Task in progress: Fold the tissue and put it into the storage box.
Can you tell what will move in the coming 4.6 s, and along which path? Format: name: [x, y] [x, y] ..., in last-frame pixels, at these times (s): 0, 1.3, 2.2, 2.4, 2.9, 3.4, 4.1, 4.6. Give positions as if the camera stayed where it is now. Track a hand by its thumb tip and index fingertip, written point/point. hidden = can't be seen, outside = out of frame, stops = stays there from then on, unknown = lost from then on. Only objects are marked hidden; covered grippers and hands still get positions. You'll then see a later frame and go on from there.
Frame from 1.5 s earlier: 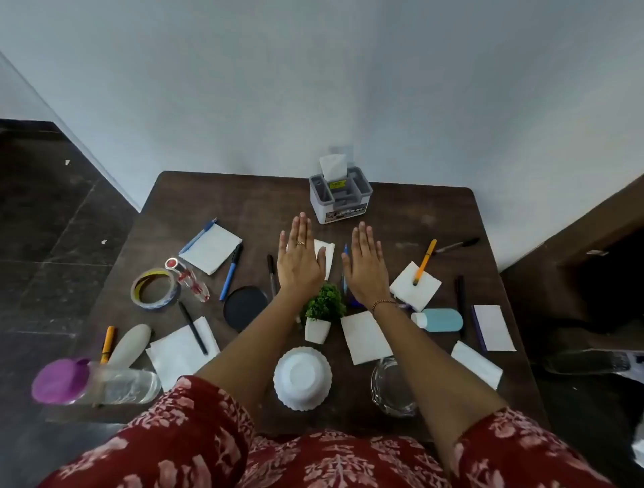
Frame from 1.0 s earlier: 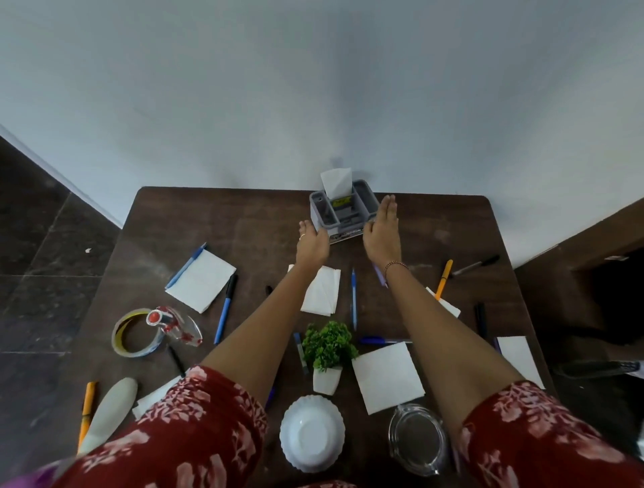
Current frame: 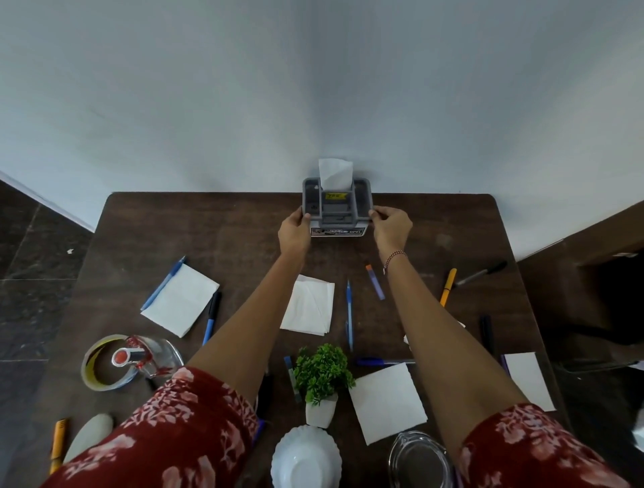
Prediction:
white tissue: [309, 306] [307, 300] [329, 319] [334, 334] [337, 336] [342, 342] [353, 332] [351, 341]
left hand: [306, 215]/[303, 207] [291, 285]/[284, 272] [314, 305]/[324, 300] [312, 306]/[335, 305] [308, 304]/[336, 302] [316, 306]/[341, 311] [336, 319]/[335, 318] [318, 319]/[332, 322]
right hand: [374, 211]/[377, 208] [331, 292]/[341, 274] [370, 305]/[368, 292] [360, 305]/[364, 286] [357, 300]/[363, 294] [363, 298]/[370, 293] [363, 323]/[365, 305] [379, 333]/[361, 328]

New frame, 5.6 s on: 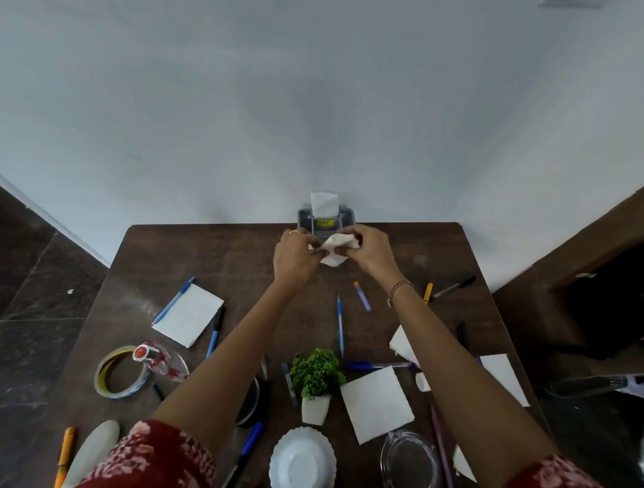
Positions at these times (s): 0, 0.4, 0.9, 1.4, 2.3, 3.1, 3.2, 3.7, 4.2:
white tissue: [337, 249] [329, 216] [327, 220] [326, 225] [326, 222] [326, 228] stops
left hand: [324, 248]/[320, 240] [321, 219]/[318, 214] [320, 221]/[316, 218] [323, 215]/[316, 211] [311, 216]/[305, 216] [351, 311]/[346, 309] [355, 330]/[352, 328] [364, 387]/[372, 380] [363, 389]/[371, 384]
right hand: [335, 252]/[340, 234] [335, 218]/[338, 209] [333, 222]/[340, 219] [327, 219]/[336, 213] [336, 211]/[340, 206] [368, 300]/[367, 296] [378, 318]/[375, 312] [392, 387]/[392, 375] [389, 387]/[392, 365]

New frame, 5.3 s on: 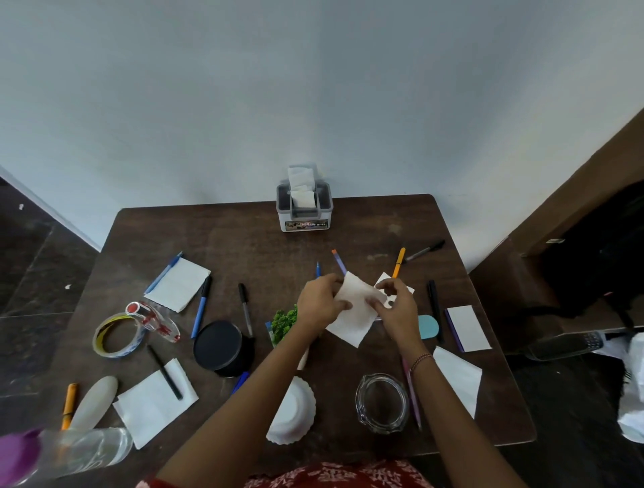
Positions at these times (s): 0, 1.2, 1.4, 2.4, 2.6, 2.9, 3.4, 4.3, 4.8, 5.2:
white tissue: [353, 309] [320, 280] [321, 291] [315, 284] [314, 277] [311, 250] [309, 208] [305, 193] stops
left hand: [351, 302]/[342, 278] [304, 285]/[302, 276] [293, 288]/[303, 283] [303, 263]/[303, 259] [306, 263]/[305, 261] [297, 240]/[296, 239] [295, 213]/[293, 207] [296, 196]/[293, 191] stops
right hand: [367, 296]/[375, 288] [332, 286]/[331, 269] [334, 289]/[327, 283] [316, 268]/[325, 252] [311, 259]/[313, 245] [309, 255]/[325, 232] [311, 212]/[315, 206] [314, 193]/[310, 187] [311, 200]/[315, 188] [309, 200]/[310, 182]

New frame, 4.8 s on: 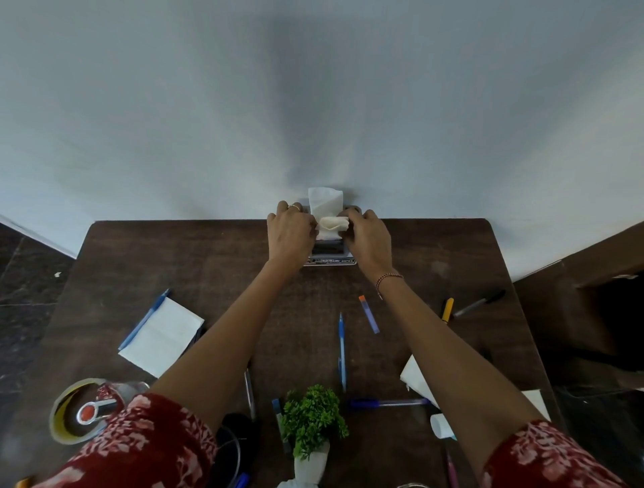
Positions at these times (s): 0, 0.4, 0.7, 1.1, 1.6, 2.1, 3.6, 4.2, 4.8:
white tissue: [162, 336] [162, 336] [162, 336] [162, 336] [162, 336] [162, 336] [170, 337] [162, 337] [179, 309]
left hand: [314, 224]/[310, 219] [318, 223]/[311, 215] [318, 229]/[312, 221] [319, 228]/[315, 219] [317, 228]/[312, 204] [306, 248]/[284, 216] [140, 325]/[147, 316] [145, 331]/[140, 320] [156, 310]/[146, 311]
right hand: [338, 234]/[344, 217] [335, 235]/[337, 210] [338, 228]/[335, 210] [335, 227]/[337, 212] [337, 229]/[341, 213] [329, 251]/[339, 220] [177, 322]/[189, 300] [178, 320]/[178, 313] [184, 297]/[193, 283]

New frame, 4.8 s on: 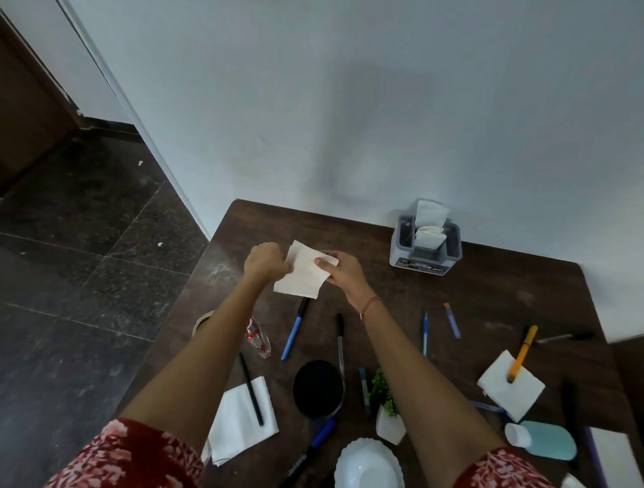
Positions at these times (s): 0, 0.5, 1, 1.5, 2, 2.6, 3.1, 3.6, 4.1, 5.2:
white tissue: [305, 271] [367, 303] [420, 320] [430, 335] [439, 324] [442, 287] [439, 242] [430, 249] stops
left hand: [289, 268]/[280, 267] [346, 306]/[346, 307] [394, 322]/[392, 313] [412, 320]/[410, 311] [425, 315]/[422, 296] [426, 280]/[427, 273] [428, 240]/[424, 235] [421, 245]/[416, 238] [422, 248]/[417, 241] [439, 263]/[430, 244]
right hand: [315, 261]/[319, 254] [386, 306]/[381, 304] [434, 333]/[436, 319] [462, 345]/[451, 343] [433, 331]/[434, 326] [448, 295]/[456, 280] [443, 250]/[446, 245] [445, 252]/[449, 238] [439, 248]/[447, 241] [461, 270]/[468, 254]

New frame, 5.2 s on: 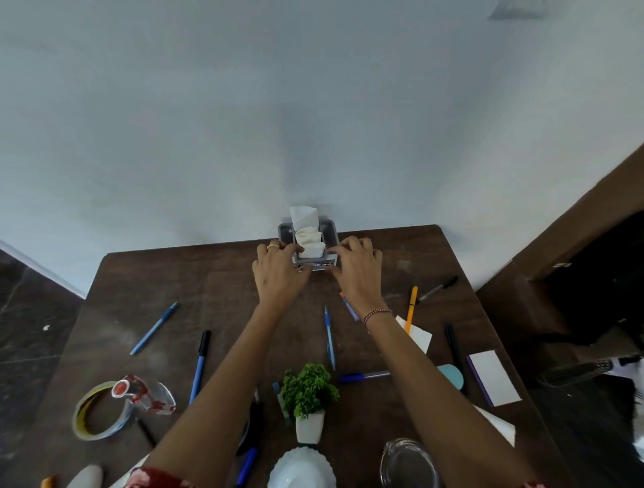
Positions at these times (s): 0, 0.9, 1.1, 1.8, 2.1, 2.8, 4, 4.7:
white tissue: [404, 347] [404, 347] [404, 347] [406, 344] [406, 343] [395, 344] [345, 337] [343, 291]
left hand: [308, 261]/[299, 246] [375, 331]/[363, 320] [387, 335]/[376, 327] [384, 346]/[381, 333] [382, 347]/[378, 337] [386, 335]/[371, 341] [330, 317]/[330, 323] [316, 294]/[304, 278]
right hand: [329, 262]/[332, 246] [411, 339]/[411, 324] [422, 336]/[421, 326] [417, 335]/[417, 321] [414, 325]/[416, 317] [408, 333]/[408, 324] [367, 338]/[362, 328] [340, 288]/[343, 285]

